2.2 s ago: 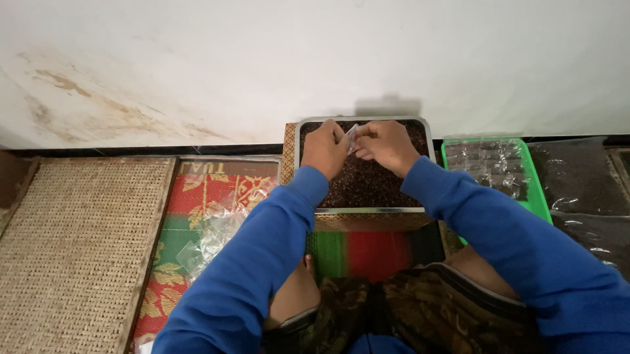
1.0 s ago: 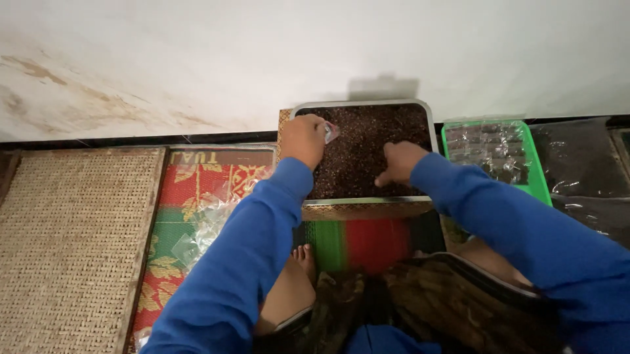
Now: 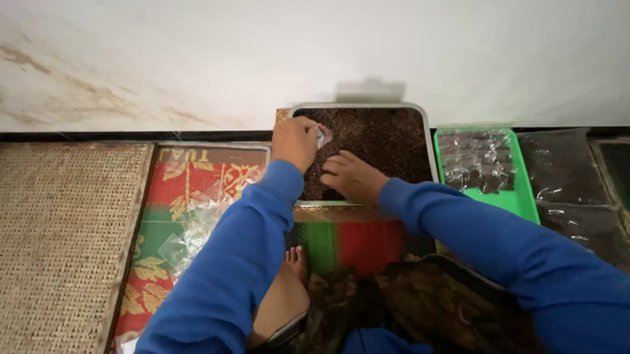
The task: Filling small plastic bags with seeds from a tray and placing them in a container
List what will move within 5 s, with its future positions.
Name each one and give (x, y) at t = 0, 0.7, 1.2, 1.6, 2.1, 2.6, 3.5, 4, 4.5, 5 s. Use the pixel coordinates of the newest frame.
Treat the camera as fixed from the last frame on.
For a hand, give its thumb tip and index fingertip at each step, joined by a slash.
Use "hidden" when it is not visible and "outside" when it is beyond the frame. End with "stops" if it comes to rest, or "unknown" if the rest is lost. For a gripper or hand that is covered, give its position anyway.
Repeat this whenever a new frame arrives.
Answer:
small clear zip bag: (322, 137) (337, 141) (343, 141) (351, 140) (342, 137) (338, 134) (353, 146) (339, 142) (343, 137) (350, 140)
left hand: (313, 126)/(315, 125) (327, 131)/(329, 130) (334, 130)/(336, 129) (340, 130)/(344, 130) (333, 127)/(336, 126) (328, 123)/(332, 119) (349, 134)/(351, 131) (330, 130)/(332, 124) (334, 126)/(338, 122) (344, 128)/(346, 125)
right hand: (327, 185)/(322, 177) (347, 166)/(358, 136) (365, 152)/(363, 145) (360, 129)/(357, 123) (373, 135)/(367, 124) (361, 170)/(357, 149) (361, 123)/(355, 118) (346, 177)/(348, 145) (363, 146)/(360, 140) (361, 121)/(355, 114)

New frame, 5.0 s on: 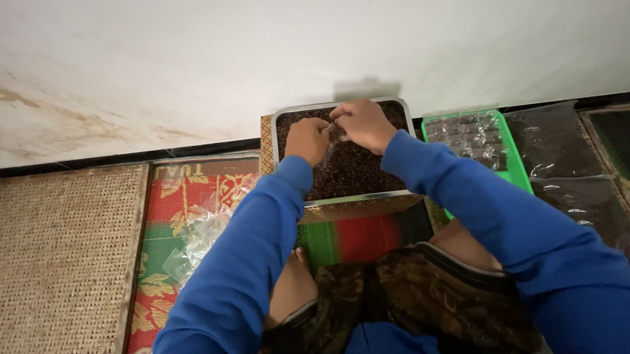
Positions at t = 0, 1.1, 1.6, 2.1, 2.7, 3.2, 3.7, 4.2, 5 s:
small clear zip bag: (333, 140) (327, 140) (321, 139) (321, 138) (329, 141) (328, 140) (325, 143) (331, 128) (324, 121)
left hand: (324, 129)/(327, 125) (319, 131)/(320, 127) (312, 131)/(315, 130) (312, 130)/(314, 129) (322, 130)/(325, 131) (320, 128)/(323, 129) (317, 132)/(321, 131) (330, 124)/(327, 116) (336, 125)/(330, 121)
right hand: (337, 120)/(331, 114) (339, 135)/(339, 133) (359, 162)/(356, 150) (347, 163)/(356, 147) (350, 131)/(351, 124) (337, 128)/(328, 122) (331, 133)/(327, 131) (338, 105)/(337, 107) (337, 101)/(335, 106)

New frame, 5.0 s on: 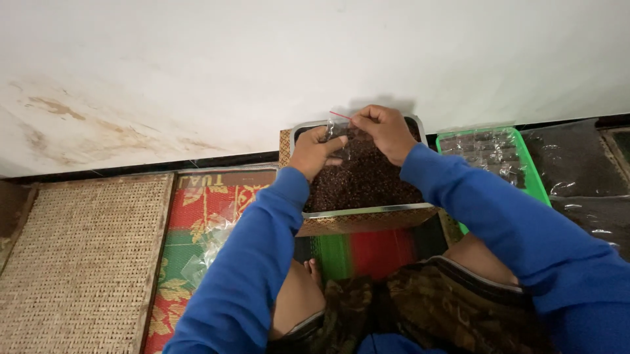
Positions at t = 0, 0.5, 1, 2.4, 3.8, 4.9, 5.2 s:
small clear zip bag: (340, 135) (344, 136) (354, 140) (490, 210) hidden hidden hidden
left hand: (351, 139)/(345, 136) (355, 152)/(349, 144) (360, 146)/(355, 142) (327, 167)/(321, 146) (286, 133)/(282, 122) (247, 273)/(247, 270) (228, 222)/(231, 224)
right hand: (353, 117)/(350, 121) (352, 113)/(351, 119) (351, 114)/(349, 119) (489, 215)/(497, 211) (400, 123)/(403, 117) (388, 179)/(382, 173) (370, 170)/(364, 164)

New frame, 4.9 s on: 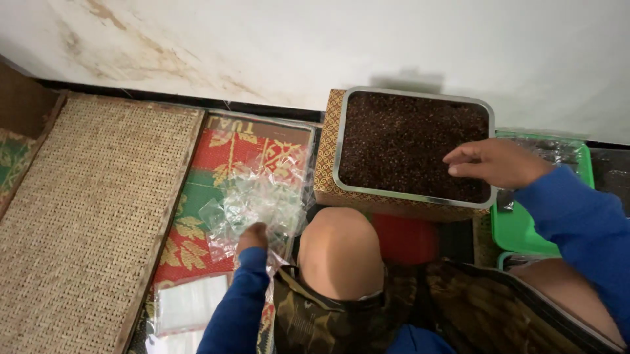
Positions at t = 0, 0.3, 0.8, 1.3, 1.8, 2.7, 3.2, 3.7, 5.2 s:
small clear zip bag: hidden (262, 172) (401, 131) (417, 119) (410, 107) (409, 105) (411, 118) (406, 122) (417, 133)
left hand: (265, 228)/(265, 226) (263, 176)/(264, 178) (406, 131)/(401, 131) (405, 120)/(404, 125) (412, 120)/(409, 121) (411, 125)/(406, 127) (407, 121)/(406, 125) (410, 124)/(409, 129) (416, 139)/(415, 127)
right hand: (453, 171)/(444, 163) (439, 157)/(430, 148) (426, 118)/(421, 113) (451, 111)/(458, 96) (422, 126)/(421, 124) (415, 133)/(418, 142) (410, 138)/(422, 130) (420, 132)/(423, 144) (427, 132)/(428, 139)

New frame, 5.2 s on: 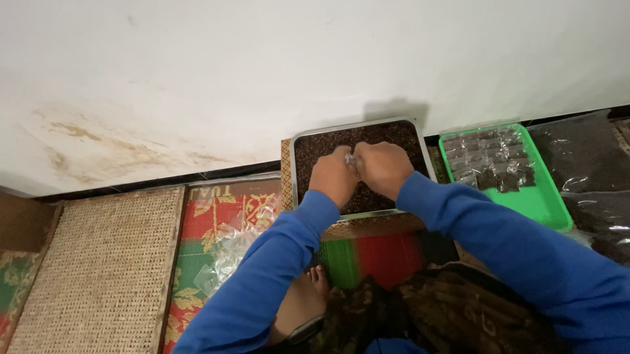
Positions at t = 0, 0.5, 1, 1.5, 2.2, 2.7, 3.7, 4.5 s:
small clear zip bag: (351, 160) (342, 150) (322, 152) (319, 156) (336, 158) (352, 159) (339, 157) (347, 158)
left hand: (351, 165)/(349, 155) (337, 157)/(343, 154) (319, 156)/(323, 150) (313, 158)/(318, 155) (325, 155)/(330, 155) (342, 155)/(344, 156) (328, 155)/(331, 152) (338, 155)/(340, 153)
right hand: (358, 157)/(362, 162) (358, 144)/(357, 150) (341, 213)/(325, 185) (360, 169)/(353, 162) (370, 172)/(365, 167) (356, 150)/(356, 144) (366, 201)/(361, 166) (349, 150)/(350, 143)

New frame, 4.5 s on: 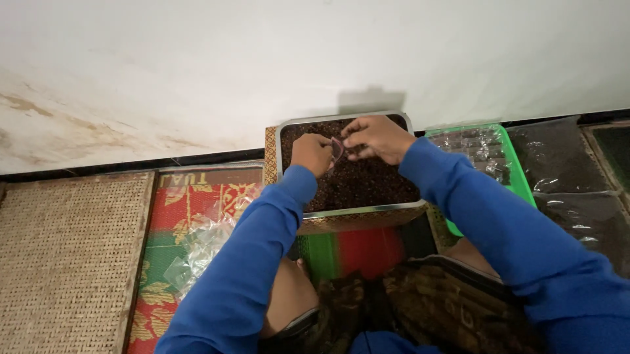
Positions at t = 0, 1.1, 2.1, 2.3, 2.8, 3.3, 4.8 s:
small clear zip bag: (337, 150) (330, 152) (334, 153) (332, 153) (337, 153) (332, 153) (327, 165)
left hand: (328, 147)/(329, 145) (319, 145)/(324, 146) (328, 146)/(329, 144) (324, 147)/(326, 145) (326, 147)/(330, 143) (324, 143)/(324, 133) (341, 160)/(324, 154)
right hand: (341, 142)/(342, 135) (337, 195)/(335, 165) (335, 144)/(336, 136) (342, 141)/(335, 133) (347, 148)/(338, 135) (342, 140)/(339, 141) (347, 156)/(342, 156)

